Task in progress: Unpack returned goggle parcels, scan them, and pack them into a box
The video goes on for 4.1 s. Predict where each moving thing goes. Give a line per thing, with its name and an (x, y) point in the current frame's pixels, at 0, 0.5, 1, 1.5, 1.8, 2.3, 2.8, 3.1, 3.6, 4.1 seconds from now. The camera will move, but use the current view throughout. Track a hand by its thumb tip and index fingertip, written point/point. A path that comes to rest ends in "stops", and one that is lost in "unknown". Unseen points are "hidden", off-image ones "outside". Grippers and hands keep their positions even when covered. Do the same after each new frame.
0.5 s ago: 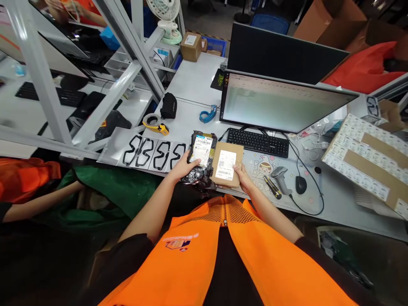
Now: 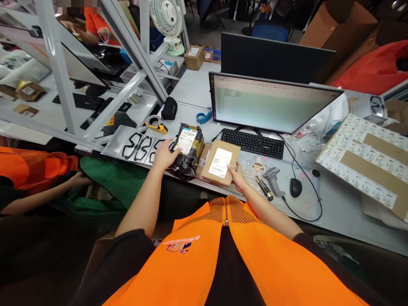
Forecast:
small taped cardboard box: (221, 162) (246, 171) (234, 171) (232, 165) (235, 168) (241, 169) (242, 170) stops
grey barcode scanner: (273, 180) (273, 180) (272, 175) (272, 176) (272, 176) (276, 174) (275, 174) (278, 173) (275, 181) (275, 169)
left hand: (180, 148)/(173, 139) (242, 181)/(223, 167) (230, 176)/(220, 161) (232, 173)/(221, 158) (231, 172)/(220, 159) (238, 170)/(221, 156) (238, 172)/(223, 157) (240, 171)/(224, 157) (241, 171)/(226, 156) (240, 175)/(228, 160)
right hand: (228, 164)/(235, 160) (253, 179)/(253, 173) (266, 180)/(267, 178) (270, 182)/(278, 176) (268, 183)/(275, 175) (273, 178)/(275, 179) (273, 180)/(275, 180) (275, 181)/(275, 184) (276, 191)/(269, 184) (273, 177)/(279, 169)

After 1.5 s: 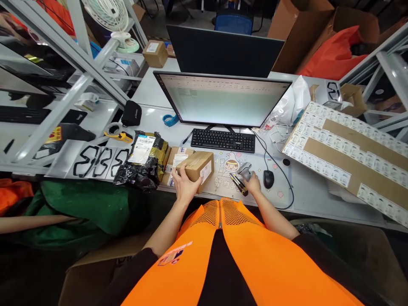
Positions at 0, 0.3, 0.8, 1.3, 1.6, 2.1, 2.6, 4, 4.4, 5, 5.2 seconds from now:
small taped cardboard box: (198, 170) (203, 172) (209, 172) (210, 172) (211, 172) (212, 172) (212, 174) (208, 178) (215, 176) stops
grey barcode scanner: (246, 173) (246, 172) (249, 171) (248, 171) (246, 171) (239, 181) (247, 166) stops
black and yellow utility knife: (238, 184) (238, 184) (238, 184) (238, 184) (238, 184) (238, 184) (238, 184) (238, 184) (240, 180) (237, 171) (237, 173)
left hand: (200, 177)/(186, 164) (199, 177)/(185, 165) (206, 174)/(187, 161) (206, 175)/(189, 162) (208, 174)/(190, 162) (209, 175)/(192, 161) (208, 179)/(194, 164) (208, 194)/(193, 178) (205, 192)/(204, 169) (203, 188)/(207, 164) (203, 187)/(208, 164)
right hand: (244, 180)/(252, 172) (243, 180)/(250, 171) (246, 175)/(250, 175) (246, 176)/(249, 176) (245, 179)/(245, 181) (242, 190)/(236, 184) (246, 174)/(252, 164) (230, 170)/(229, 164) (238, 180)/(235, 176) (235, 172)/(233, 168) (235, 175)/(234, 169)

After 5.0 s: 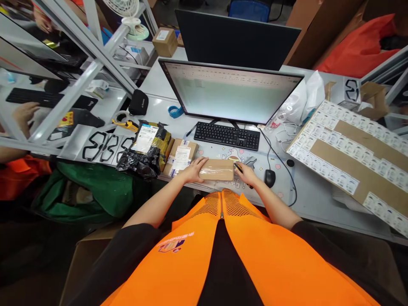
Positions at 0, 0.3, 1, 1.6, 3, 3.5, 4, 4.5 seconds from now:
small taped cardboard box: (216, 170) (216, 171) (217, 171) (217, 172) (216, 173) (215, 173) (215, 174) (204, 178)
black and yellow utility knife: (238, 168) (238, 169) (238, 171) (241, 178) (241, 188) (240, 182) (247, 187) (191, 173)
left hand: (203, 182)/(209, 158) (203, 181)/(209, 158) (204, 181)/(209, 159) (203, 182)/(209, 160) (214, 173)/(211, 161) (207, 167)/(208, 161) (204, 167)/(205, 160) (200, 178)/(193, 165)
right hand: (236, 169)/(234, 164) (236, 172)/(235, 166) (237, 173)/(237, 166) (237, 180)/(235, 172) (233, 182)/(235, 176) (231, 175)/(230, 167) (239, 183)/(238, 175) (198, 175)/(197, 170)

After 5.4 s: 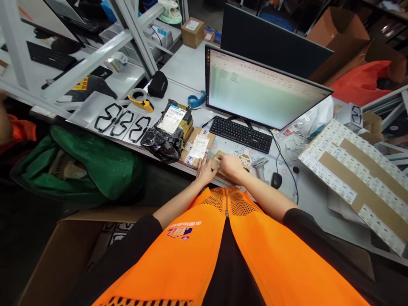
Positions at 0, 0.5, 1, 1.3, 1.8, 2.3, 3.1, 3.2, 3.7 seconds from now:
small taped cardboard box: (224, 167) (229, 168) (232, 170) (231, 172) (228, 171) (229, 169) (229, 171) (229, 169) (235, 170)
black and yellow utility knife: (215, 161) (246, 174) (255, 182) (256, 183) (260, 187) stops
left hand: (218, 167)/(213, 159) (218, 167)/(213, 161) (227, 166)/(233, 159) (228, 168)/(232, 161) (231, 162)/(229, 161) (228, 152)/(224, 153) (214, 173)/(221, 174) (211, 169)/(217, 169) (210, 155)/(207, 155)
right hand: (223, 162)/(222, 160) (252, 179)/(248, 178) (250, 173)/(249, 170) (245, 176)/(241, 170) (233, 184)/(230, 180) (235, 187)/(234, 179) (243, 177)/(234, 176) (250, 175)/(240, 171) (251, 167)/(250, 167)

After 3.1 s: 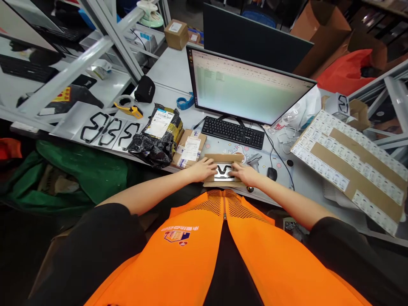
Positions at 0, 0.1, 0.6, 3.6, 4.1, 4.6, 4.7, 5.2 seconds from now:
left hand: (209, 173)/(216, 174) (205, 170)/(211, 169) (203, 155)/(200, 156) (369, 305)/(360, 297) unknown
right hand: (238, 174)/(229, 174) (244, 171)/(234, 168) (245, 164)/(244, 164) unknown

